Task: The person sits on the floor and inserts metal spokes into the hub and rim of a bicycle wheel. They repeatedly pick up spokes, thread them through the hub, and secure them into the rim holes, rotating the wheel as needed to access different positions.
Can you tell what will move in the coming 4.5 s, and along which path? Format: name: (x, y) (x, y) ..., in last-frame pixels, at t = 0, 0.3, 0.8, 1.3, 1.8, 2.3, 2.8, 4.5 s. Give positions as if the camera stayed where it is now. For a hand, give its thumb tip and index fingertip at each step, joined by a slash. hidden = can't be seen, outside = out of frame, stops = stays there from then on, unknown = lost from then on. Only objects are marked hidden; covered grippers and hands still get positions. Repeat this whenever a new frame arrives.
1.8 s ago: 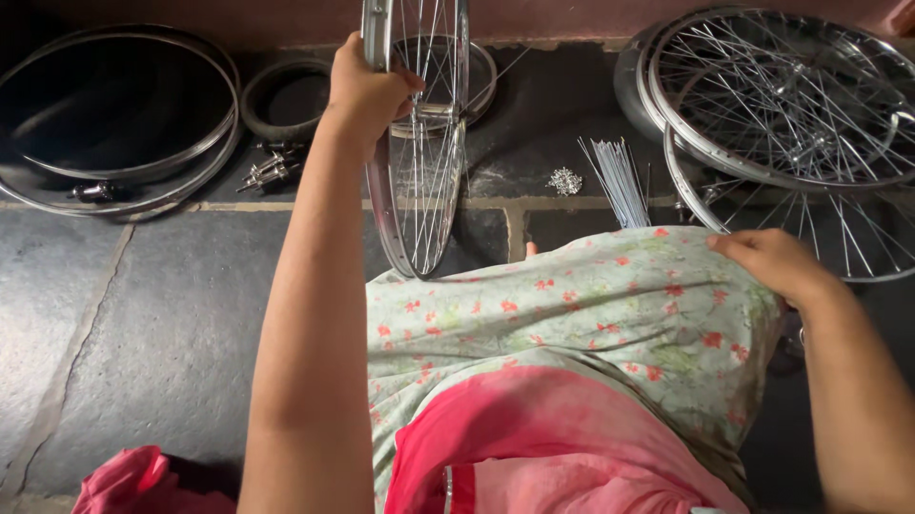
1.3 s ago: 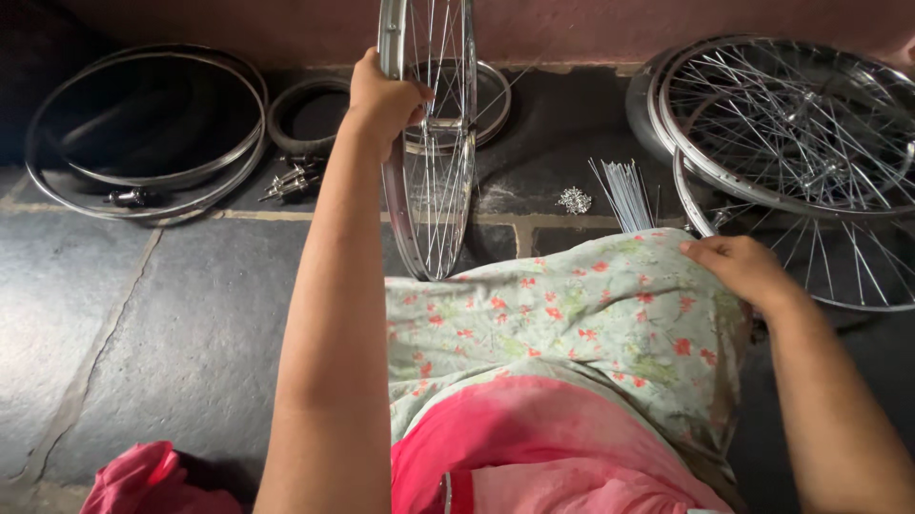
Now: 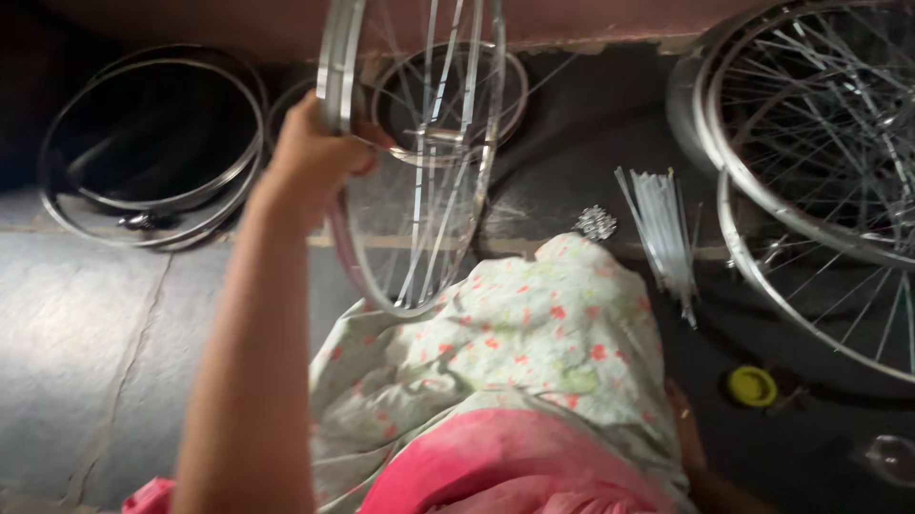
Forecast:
partly spoked silver bicycle wheel: (432, 137) (488, 97) (561, 31) (474, 104) (432, 106) (462, 74) (471, 74) (480, 66)
left hand: (372, 150)/(367, 116) (407, 74)/(412, 59) outside (399, 31)/(393, 18) (391, 19)/outside outside outside outside
right hand: (635, 416)/(642, 389) (646, 427)/(651, 399) (659, 423)/(660, 393) (643, 444)/(656, 408) (620, 429)/(640, 394) (608, 410)/(638, 383) (646, 399)/(663, 381) outside

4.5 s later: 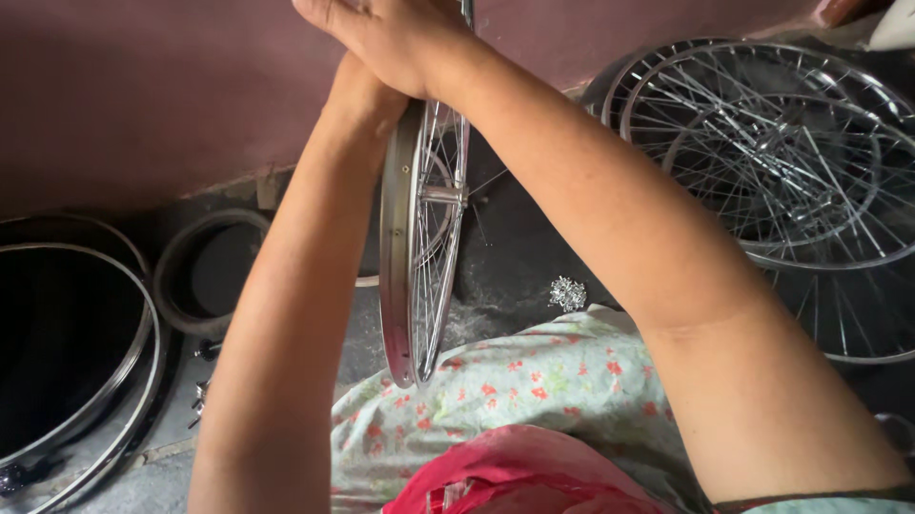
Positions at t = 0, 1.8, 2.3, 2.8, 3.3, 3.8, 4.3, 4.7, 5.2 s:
partly spoked silver bicycle wheel: (432, 194) hidden hidden (435, 154) (424, 164) (426, 162) (422, 164) (428, 163) (418, 163)
small bare metal rim: (383, 217) (276, 216) (229, 278) (238, 273) (243, 264) stops
left hand: (414, 13)/(435, 13) (262, 272)/(261, 280) (218, 336)/(219, 340) (221, 340)/(230, 340) (259, 332)/(238, 330) (353, 339)/(328, 316) (356, 368)/(355, 340) (400, 384)/(395, 365) (412, 387)/(396, 361)

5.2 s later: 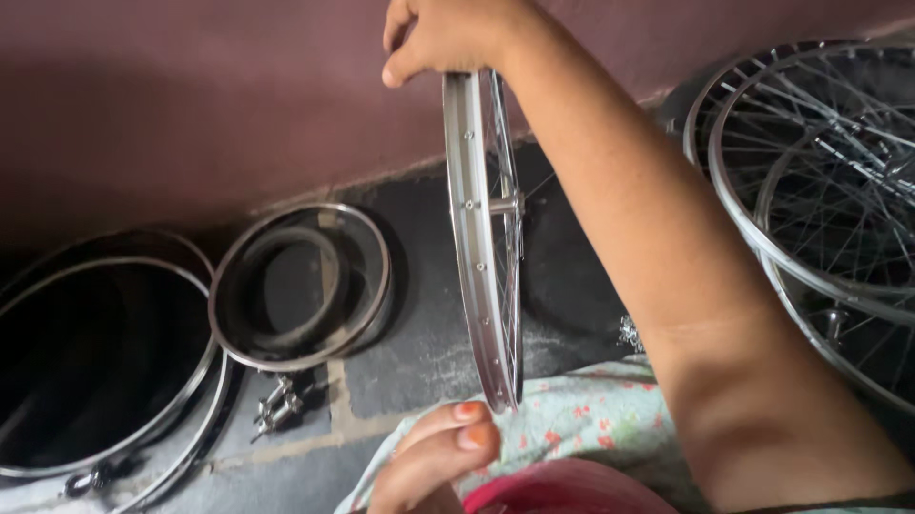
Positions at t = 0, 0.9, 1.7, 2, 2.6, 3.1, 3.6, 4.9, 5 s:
partly spoked silver bicycle wheel: (486, 207) (494, 252) (512, 253) (505, 274) (492, 303) (494, 300) (493, 306) (489, 317) (484, 314)
left hand: (479, 475)/(461, 444) (411, 300)/(375, 209) (395, 314)/(367, 228) (407, 360)/(370, 286) (427, 451)/(362, 417) (364, 384)/(342, 309) (421, 438)/(375, 352) (450, 486)/(411, 433) (459, 481)/(420, 438)
right hand: (394, 85)/(394, 48) (506, 149)/(495, 118) (526, 273)/(533, 252) (497, 280)/(510, 242) (568, 282)/(577, 251) (540, 264)/(552, 231) (496, 297)/(488, 288) (463, 329)/(453, 324) (457, 339)/(453, 332)

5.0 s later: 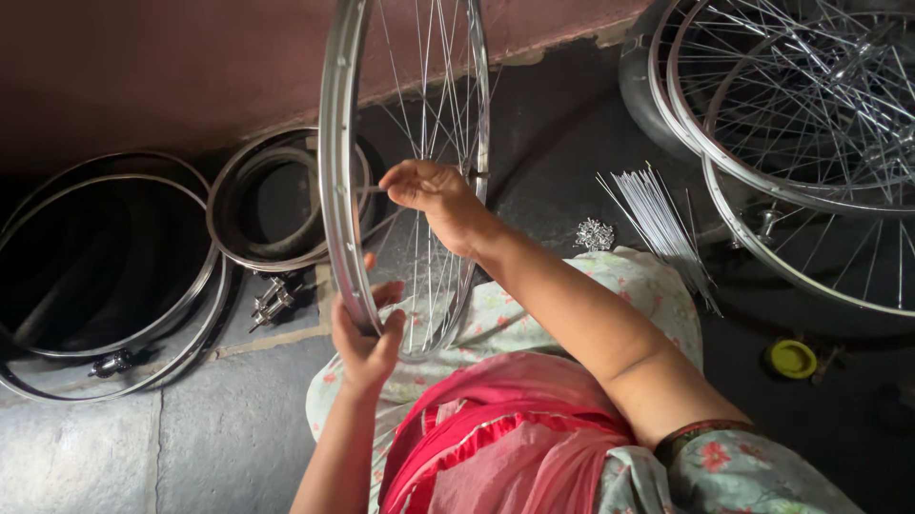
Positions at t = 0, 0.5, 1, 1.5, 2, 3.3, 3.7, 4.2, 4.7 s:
partly spoked silver bicycle wheel: (417, 177) (424, 176) (436, 172) (429, 193) (412, 180) (423, 180) (425, 176) (417, 179) (418, 182)
left hand: (398, 314)/(364, 276) (424, 251)/(351, 178) (415, 283)/(374, 223) (395, 354)/(377, 300) (386, 350)/(361, 302) (462, 248)/(490, 230) (483, 214)/(492, 217) (474, 213)/(482, 210) (489, 206)/(496, 203)
right hand: (393, 195)/(388, 188) (404, 260)/(401, 254) (392, 238)/(381, 226) (547, 195)/(541, 180) (589, 216)/(584, 212) (502, 348)/(500, 339) (504, 348)/(502, 341) (551, 302)/(548, 297) (513, 215)/(499, 203)

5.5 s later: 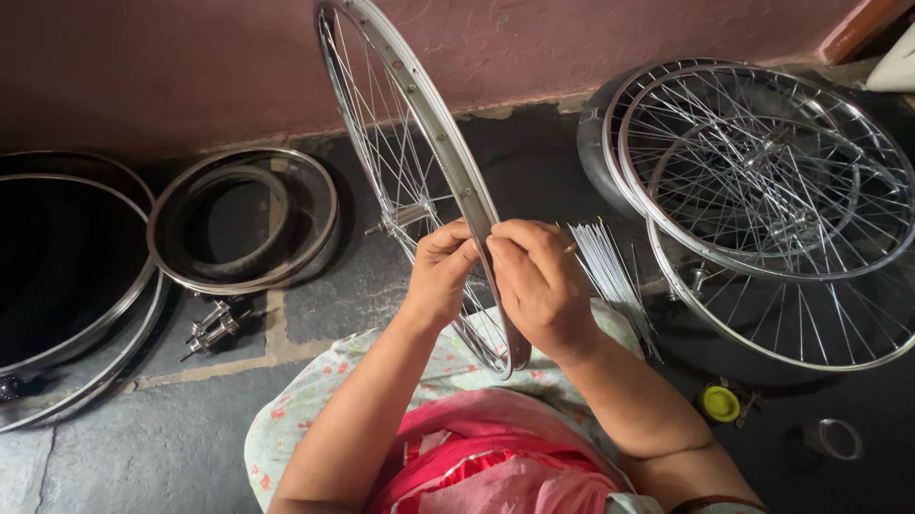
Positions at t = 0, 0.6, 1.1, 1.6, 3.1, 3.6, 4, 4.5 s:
partly spoked silver bicycle wheel: (417, 211) (416, 209) (412, 211) (411, 208) (414, 210) (418, 209) (419, 204) (373, 205)
left hand: (482, 243)/(489, 237) (473, 245)/(481, 236) (450, 255)/(459, 255) (464, 259)/(479, 257) (472, 272)/(487, 266) (459, 244)/(457, 238) (448, 240)/(463, 222) (295, 311)/(278, 235)
right hand: (494, 247)/(493, 237) (486, 255)/(482, 239) (484, 292)/(474, 260) (509, 337)/(521, 308) (509, 351)/(515, 321) (505, 356)/(513, 326) (492, 354)/(501, 323) (416, 339)/(402, 329)

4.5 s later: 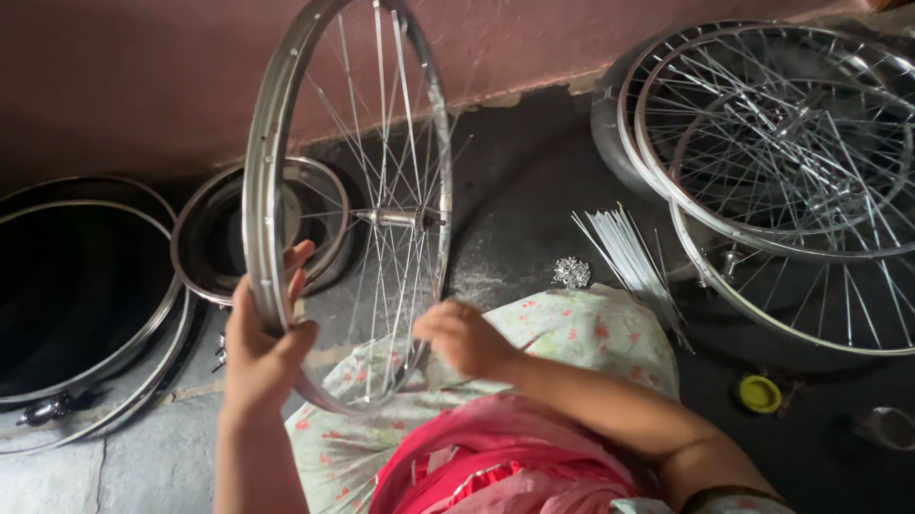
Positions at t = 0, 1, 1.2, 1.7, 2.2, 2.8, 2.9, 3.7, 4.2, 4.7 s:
partly spoked silver bicycle wheel: (380, 216) (385, 222) (384, 221) (389, 215) (392, 225) (395, 227) (395, 224) (395, 234) (381, 253) (356, 243)
left hand: (311, 327)/(288, 254) (315, 328)/(299, 262) (313, 328)/(297, 261) (311, 302)/(294, 239) (322, 321)/(305, 255) (339, 341)/(323, 277) (341, 345)/(323, 281) (362, 396)/(336, 348) (328, 340)/(327, 286) (307, 406)/(288, 348)
right hand: (435, 343)/(420, 334) (386, 275)/(385, 265) (432, 251)/(428, 244) (433, 345)/(409, 333) (402, 257)/(385, 238) (365, 242)/(373, 234) (376, 230)/(393, 227) (378, 247)/(372, 238) (363, 276)/(354, 265) (573, 229)/(569, 223)

